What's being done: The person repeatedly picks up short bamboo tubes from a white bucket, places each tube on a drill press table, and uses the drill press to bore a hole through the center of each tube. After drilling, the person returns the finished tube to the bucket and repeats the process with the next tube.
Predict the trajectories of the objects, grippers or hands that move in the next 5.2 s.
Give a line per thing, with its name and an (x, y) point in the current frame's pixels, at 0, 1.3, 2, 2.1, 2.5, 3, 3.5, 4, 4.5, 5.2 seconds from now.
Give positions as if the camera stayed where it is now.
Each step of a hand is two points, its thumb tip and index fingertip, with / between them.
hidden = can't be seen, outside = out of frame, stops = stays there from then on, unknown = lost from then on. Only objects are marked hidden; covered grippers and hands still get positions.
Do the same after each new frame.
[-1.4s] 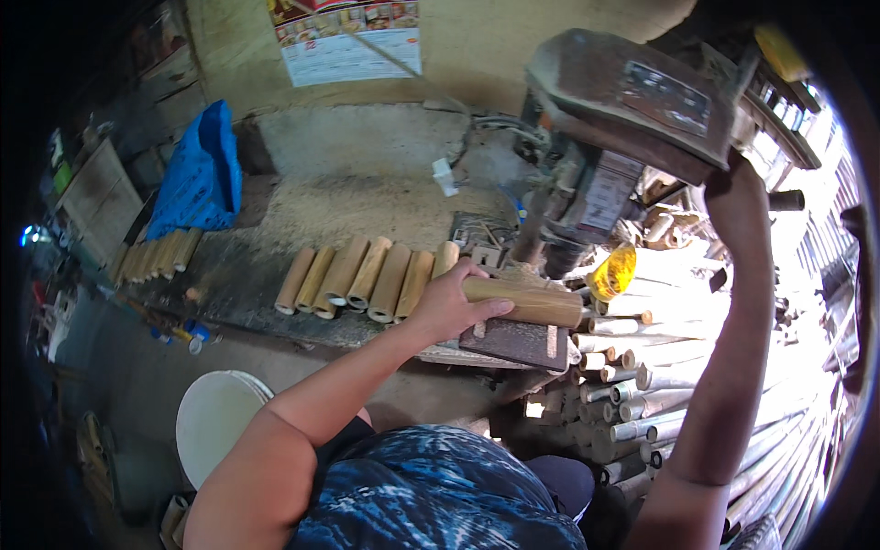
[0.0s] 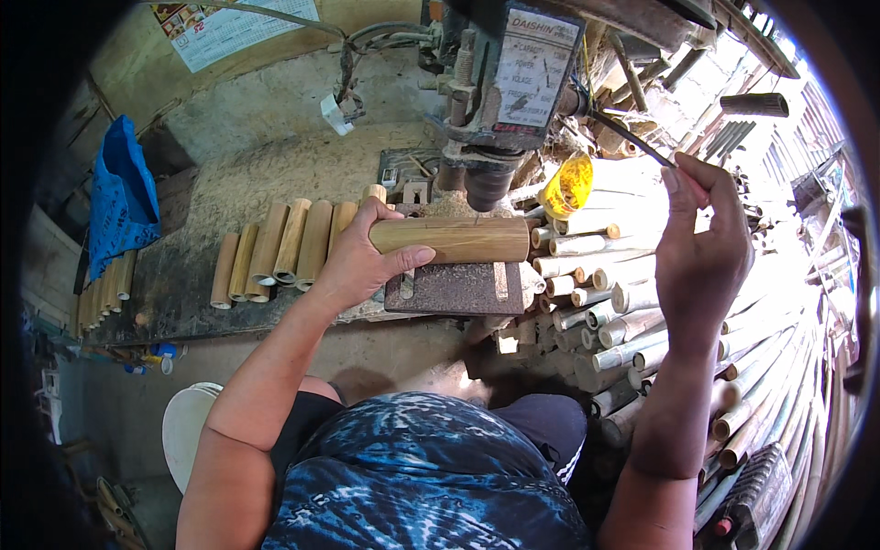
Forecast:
yellow-brown bamboo tube: (448, 241) (457, 241) (490, 240) (492, 240) (494, 240) (496, 241) (478, 246) (446, 235) (440, 238) (438, 239)
drill press feed lever: (643, 146) (650, 113) (645, 114) (644, 125) (624, 158) (579, 162) (629, 76) (630, 81) (647, 96) (630, 161)
left hand: (430, 254)/(398, 224) (440, 255)/(404, 228) (479, 261)/(438, 223) (480, 260)/(439, 223) (480, 262)/(440, 221) (476, 260)/(438, 221) (453, 271)/(433, 213) (410, 267)/(407, 219) (404, 269)/(400, 224) (402, 270)/(402, 222)
right hand: (673, 171)/(679, 167) (697, 114)/(690, 118) (684, 110)/(686, 108) (685, 138)/(683, 135) (644, 203)/(648, 189) (573, 204)/(582, 199) (666, 34)/(662, 17) (681, 39)/(677, 28) (692, 77)/(680, 76) (657, 199)/(656, 190)

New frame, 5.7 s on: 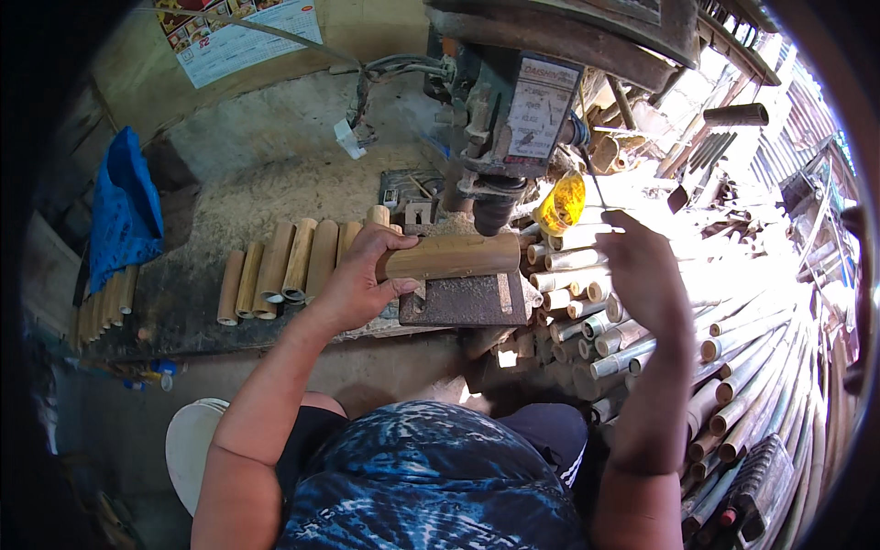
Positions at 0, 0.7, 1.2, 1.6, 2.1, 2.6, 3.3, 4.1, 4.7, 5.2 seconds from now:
yellow-brown bamboo tube: (448, 257) (457, 256) (460, 255) (460, 256) (469, 256) (472, 255) (473, 254) (484, 253) (485, 253) (494, 254)
drill press feed lever: (597, 186) (636, 146) (624, 172) (591, 193) (639, 140) (633, 161) (621, 167) (627, 166) (603, 187) (634, 154)
left hand: (413, 287)/(412, 242) (426, 285)/(422, 240) (428, 285)/(424, 241) (427, 283)/(424, 243) (439, 286)/(433, 242) (443, 285)/(437, 241) (445, 284)/(439, 242) (458, 282)/(452, 240) (458, 281)/(452, 239) (469, 282)/(458, 238)
right hand: (603, 232)/(608, 227) (679, 149)/(672, 147) (659, 202)/(656, 193) (593, 235)/(595, 218) (685, 145)/(680, 144) (675, 185)/(673, 179) (667, 201)/(668, 186) (669, 193)/(667, 185) (624, 245)/(617, 227) (678, 169)/(673, 160)

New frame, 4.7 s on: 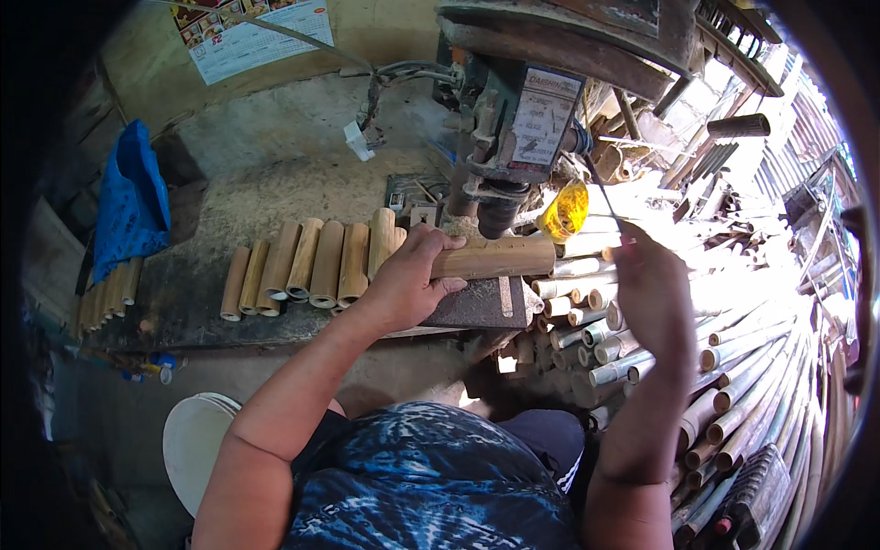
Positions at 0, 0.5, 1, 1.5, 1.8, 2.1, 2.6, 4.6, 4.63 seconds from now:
yellow-brown bamboo tube: (488, 257) (497, 258) (498, 257) (500, 258) (507, 258) (510, 256) (511, 257) hidden hidden
drill press feed lever: (605, 195) (635, 163) (616, 186) (610, 188) (637, 151) (633, 162) (581, 190) (654, 144) (652, 145)
left hand: (461, 284)/(456, 243) (472, 285)/(462, 242) (472, 286)/(463, 242) (474, 285)/(458, 240) (480, 284)/(465, 238) (483, 283)/(467, 239) (484, 284)/(465, 236) (227, 298)/(226, 301) (218, 300)/(220, 302)
right hand: (624, 252)/(618, 235) (678, 178)/(674, 170) (645, 233)/(642, 221) (642, 247)/(634, 237) (677, 152)/(671, 146) (677, 172)/(674, 162) (578, 238)/(582, 215) (697, 138)/(690, 124) (697, 138)/(689, 122)

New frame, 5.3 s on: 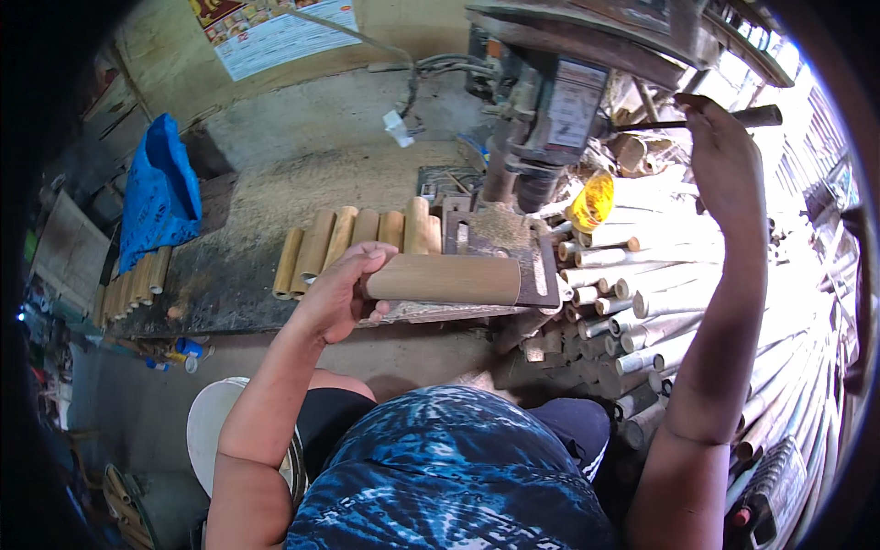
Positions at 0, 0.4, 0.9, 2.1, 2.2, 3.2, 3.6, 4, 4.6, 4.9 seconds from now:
tan bamboo tube: (443, 279) (484, 258) (496, 246) (498, 244) (499, 243) (533, 241) (534, 241) (534, 241) (519, 248) (512, 246)
drill press feed lever: (657, 125) (655, 125) (658, 130) (637, 172) (626, 183) (660, 132) (658, 148) (626, 187) (649, 106) (644, 106)
left hand: (373, 251)/(387, 251) (442, 274)/(438, 236) (474, 275)/(456, 229) (476, 269)/(461, 226) (477, 268)/(462, 225) (516, 264)/(498, 222) (514, 263)/(500, 220) (517, 264)/(498, 221) (498, 276)/(487, 231) (480, 275)/(474, 226)
right hand: (697, 115)/(687, 107) (693, 113)/(682, 92) (701, 124)/(687, 112) (658, 216)/(655, 200) (636, 227)/(637, 209) (704, 126)/(699, 124) (700, 162)/(698, 153) (634, 232)/(640, 223) (693, 79)/(691, 70) (689, 74)/(689, 61)

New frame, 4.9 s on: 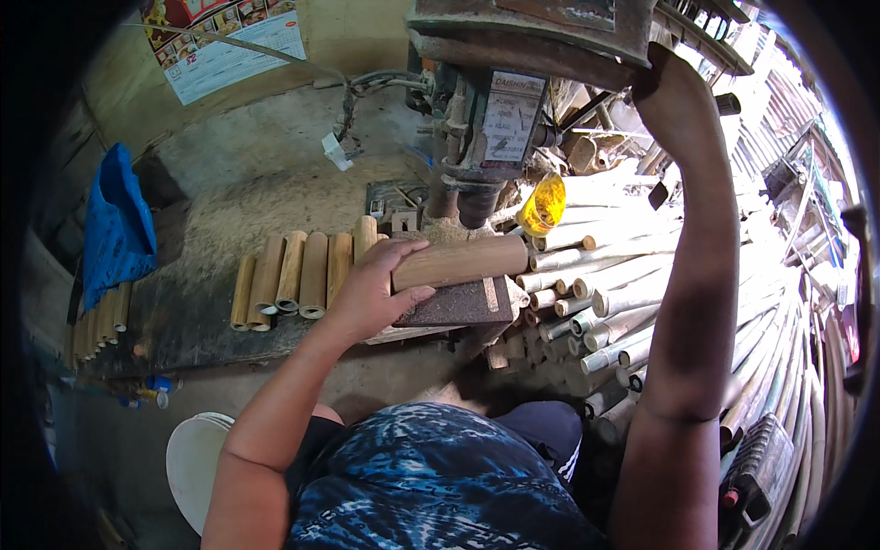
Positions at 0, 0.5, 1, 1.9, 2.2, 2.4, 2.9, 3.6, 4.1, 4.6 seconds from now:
tan bamboo tube: (459, 263) (437, 260) (431, 263) (435, 262) (444, 260) (446, 260) (446, 260) (449, 259) (454, 258) (459, 258)
drill press feed lever: (591, 107) (606, 117) (609, 138) (611, 135) (608, 117) (610, 126) (601, 173) (602, 105) (609, 127) (586, 187)
left hand: (429, 295)/(420, 245) (404, 293)/(399, 246) (398, 294)/(394, 247) (402, 293)/(401, 247) (410, 294)/(407, 248) (416, 293)/(412, 246) (413, 294)/(410, 247) (420, 290)/(415, 245) unknown
right hand: (639, 71)/(640, 57) (653, 92)/(650, 90) (652, 134)/(655, 132) (661, 138)/(665, 130) (658, 106)/(658, 91) (654, 115)/(662, 113) (637, 210)/(642, 208) (644, 77)/(645, 80) (654, 111)/(668, 111) (605, 233)/(616, 235)

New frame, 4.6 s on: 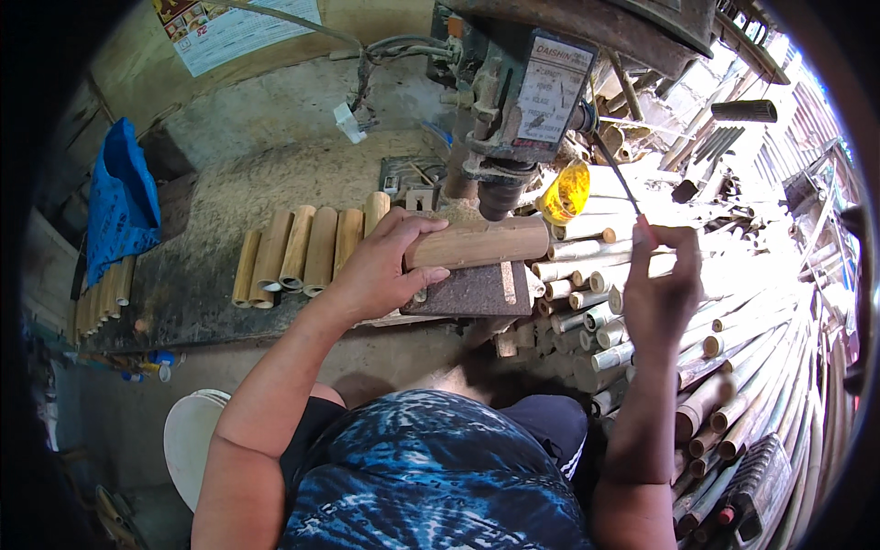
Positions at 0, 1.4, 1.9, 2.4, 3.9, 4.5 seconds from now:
tan bamboo tube: (477, 243) (488, 243) (492, 241) (499, 241) (511, 239) (511, 239)
drill press feed lever: (620, 179) (634, 172) (651, 131) (651, 127) (650, 128) (594, 185)
left hand: (441, 277)/(440, 226) (456, 274)/(453, 225) (461, 274)/(457, 226) (471, 273)/(465, 223) (484, 269)/(469, 219) (485, 270)/(468, 220)
right hand: (637, 230)/(648, 235) (658, 210)/(667, 218) (692, 142)/(703, 144) (691, 125)/(705, 128) (693, 129)/(706, 127) (597, 230)/(606, 225)

